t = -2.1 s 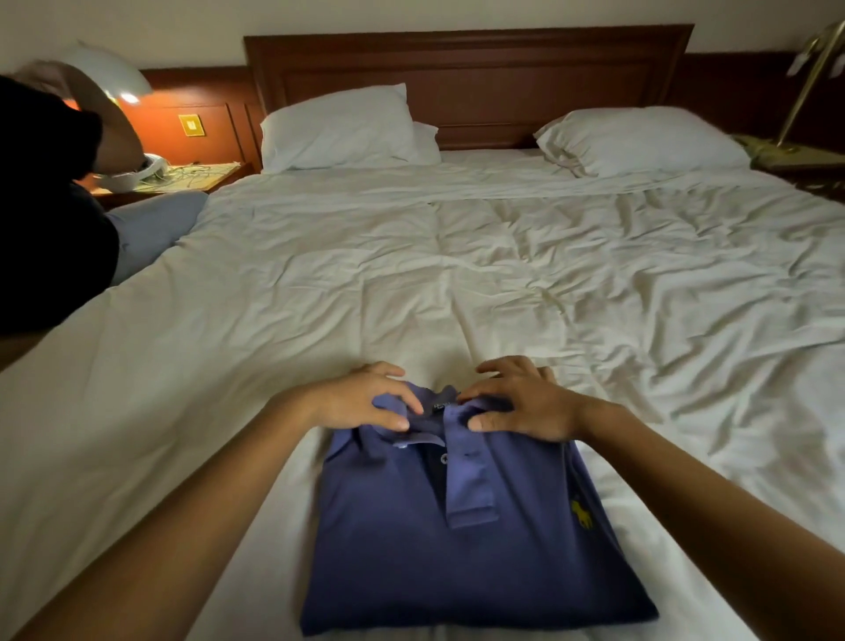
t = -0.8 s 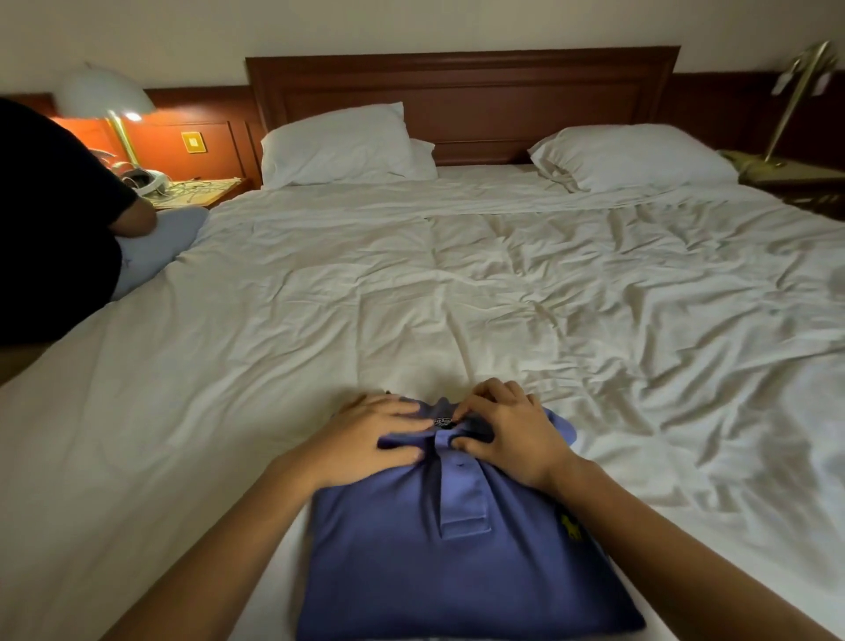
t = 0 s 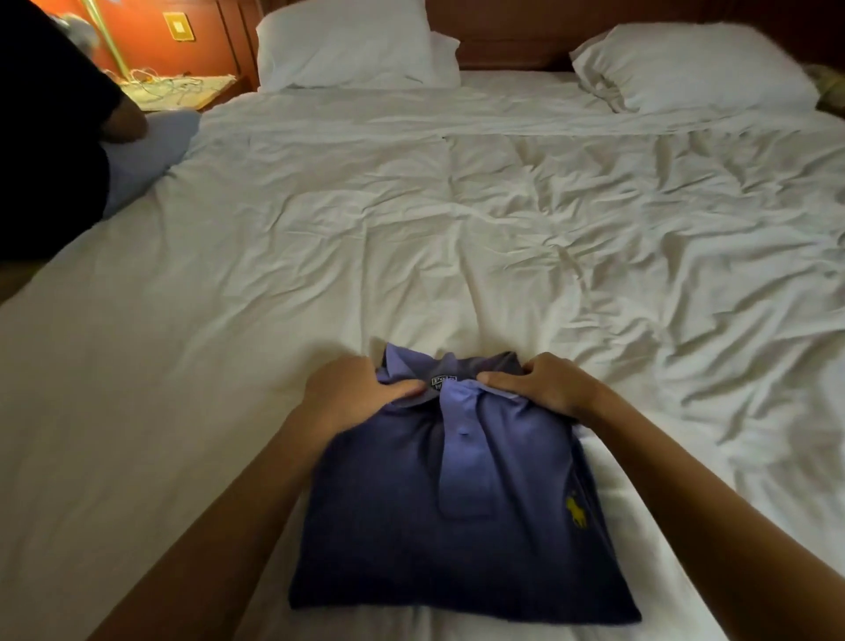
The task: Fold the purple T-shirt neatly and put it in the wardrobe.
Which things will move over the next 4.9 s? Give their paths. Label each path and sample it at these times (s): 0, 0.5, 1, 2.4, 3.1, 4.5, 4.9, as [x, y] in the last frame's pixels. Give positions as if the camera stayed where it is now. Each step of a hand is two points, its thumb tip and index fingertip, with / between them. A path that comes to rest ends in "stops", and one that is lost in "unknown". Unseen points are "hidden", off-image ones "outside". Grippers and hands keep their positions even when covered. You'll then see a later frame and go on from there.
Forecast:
purple polo shirt: [456, 492] [453, 354] hidden hidden hidden hidden hidden
left hand: [424, 384]/[397, 389] [389, 282]/[385, 278] unknown
right hand: [478, 378]/[506, 394] [489, 248]/[510, 267] unknown

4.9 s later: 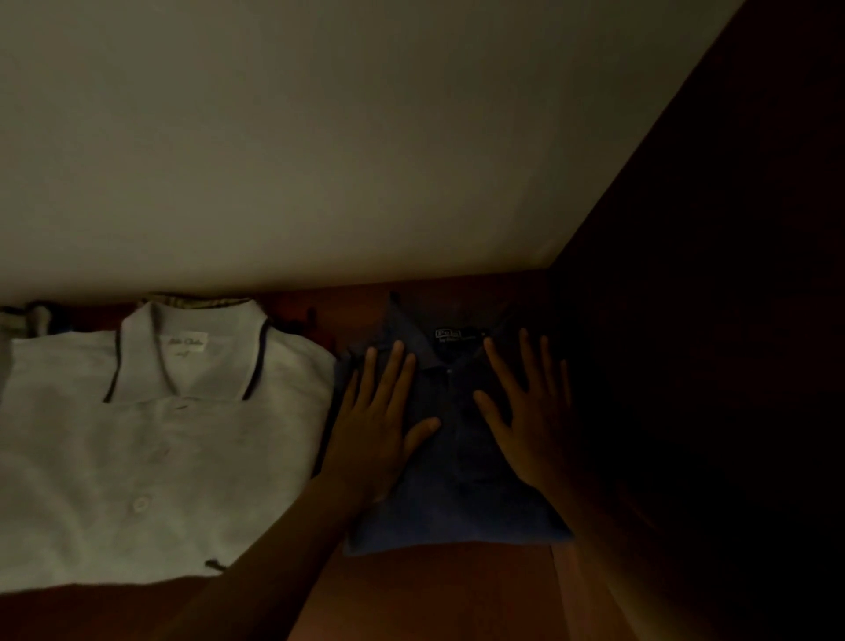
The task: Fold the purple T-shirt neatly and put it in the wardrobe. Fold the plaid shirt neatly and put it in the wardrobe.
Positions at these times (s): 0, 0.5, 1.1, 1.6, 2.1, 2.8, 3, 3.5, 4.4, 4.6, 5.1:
left hand: [437, 418]/[408, 354] [397, 431]/[393, 393] unknown
right hand: [480, 389]/[494, 341] [471, 398]/[468, 369] unknown

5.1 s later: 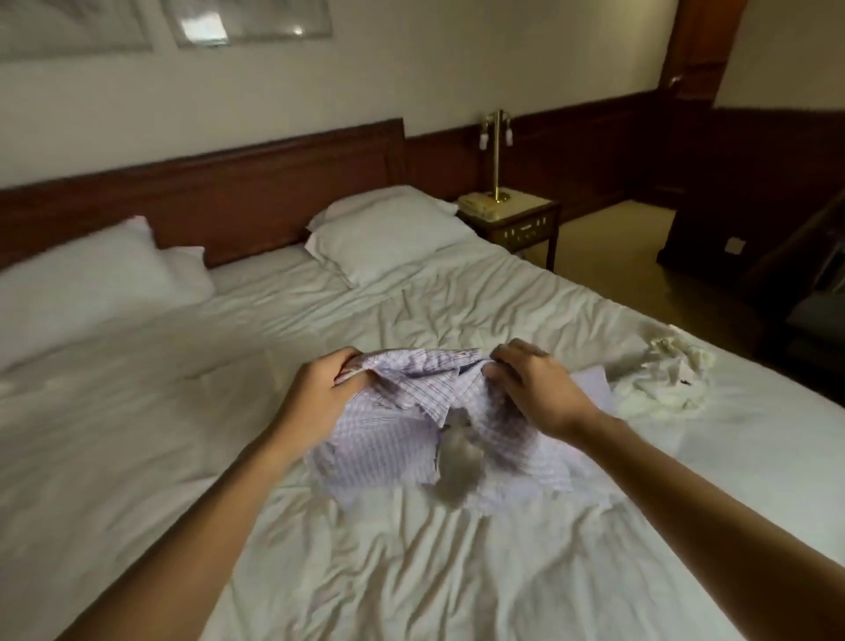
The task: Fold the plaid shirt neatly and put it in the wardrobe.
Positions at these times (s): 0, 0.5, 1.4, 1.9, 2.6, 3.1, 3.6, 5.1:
lilac plaid shirt: [442, 416] outside outside outside outside outside outside outside
right hand: [488, 365]/[498, 377] outside outside outside outside outside outside outside

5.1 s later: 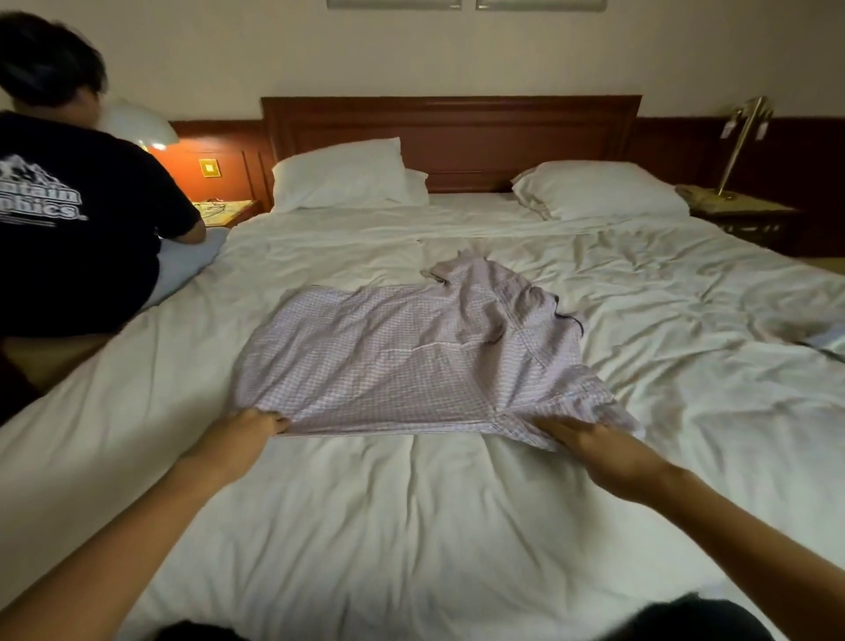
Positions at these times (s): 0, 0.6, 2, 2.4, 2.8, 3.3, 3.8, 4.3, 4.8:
lilac plaid shirt: [422, 357] [426, 386] [449, 392] [435, 377] [416, 359] [420, 361] [412, 358] [384, 356] [398, 356]
left hand: [269, 427]/[297, 412] [211, 474]/[225, 477] [438, 363]/[420, 341] [413, 342]/[396, 327] [384, 310]/[361, 302] [408, 309]/[402, 294] [405, 307]/[396, 291] [324, 312]/[306, 299] [299, 303]/[290, 288]
right hand: [588, 444]/[530, 411] [594, 482]/[620, 493] [585, 343]/[597, 343] [522, 332]/[522, 317] [474, 291]/[479, 284] [506, 278]/[503, 272] [432, 290]/[444, 279] [425, 322]/[431, 299] [424, 319]/[432, 299]

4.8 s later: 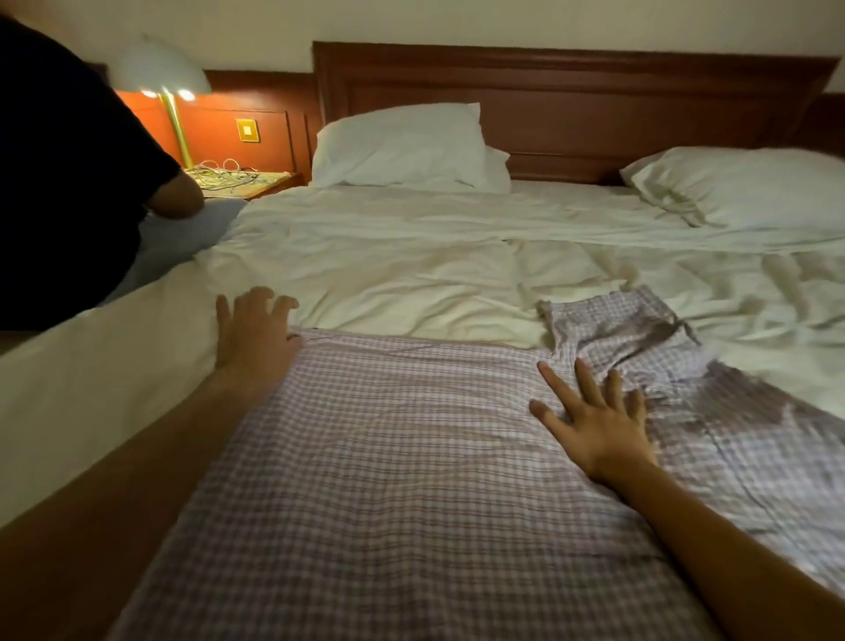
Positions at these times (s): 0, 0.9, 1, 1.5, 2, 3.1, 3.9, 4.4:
lilac plaid shirt: [475, 469] outside outside outside hidden outside [543, 586] [515, 566]
left hand: [304, 339]/[293, 309] outside unknown
right hand: [536, 404]/[550, 360] outside unknown

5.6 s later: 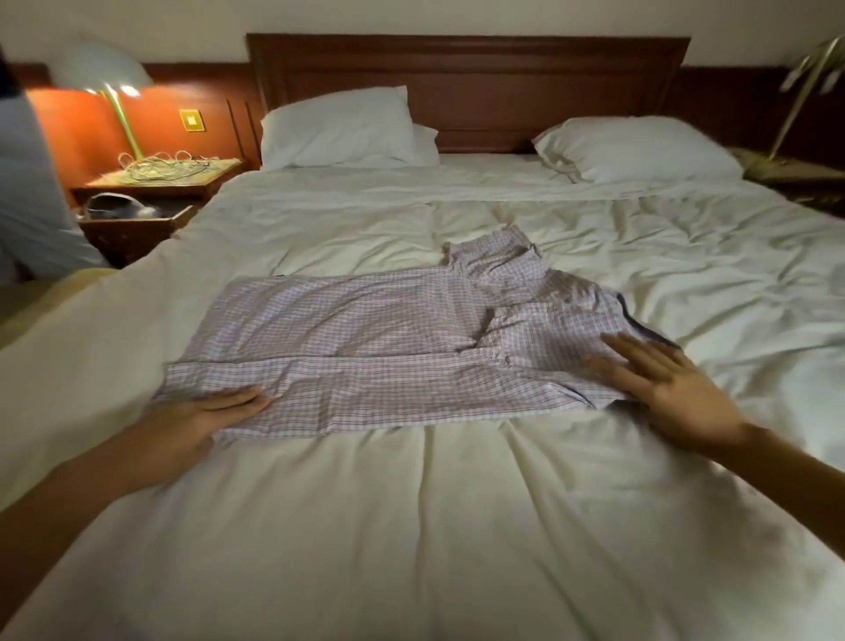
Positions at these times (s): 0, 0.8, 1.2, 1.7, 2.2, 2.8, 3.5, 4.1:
lilac plaid shirt: [416, 350] [460, 451] [452, 447] [439, 433] [439, 434] [451, 437] [441, 442] [419, 421]
left hand: [210, 431]/[256, 382] [162, 580]/[216, 515] [306, 491]/[297, 466] [258, 434]/[256, 444] [283, 451]/[259, 449] [295, 465]/[298, 416] [303, 441]/[299, 399] [360, 354]/[348, 314]
right hand: [614, 395]/[600, 368] [815, 565]/[773, 554] [608, 467]/[600, 417] [596, 423]/[609, 384] [600, 384]/[624, 381] [682, 553]/[633, 470] [641, 471]/[600, 470] [445, 347]/[447, 313]

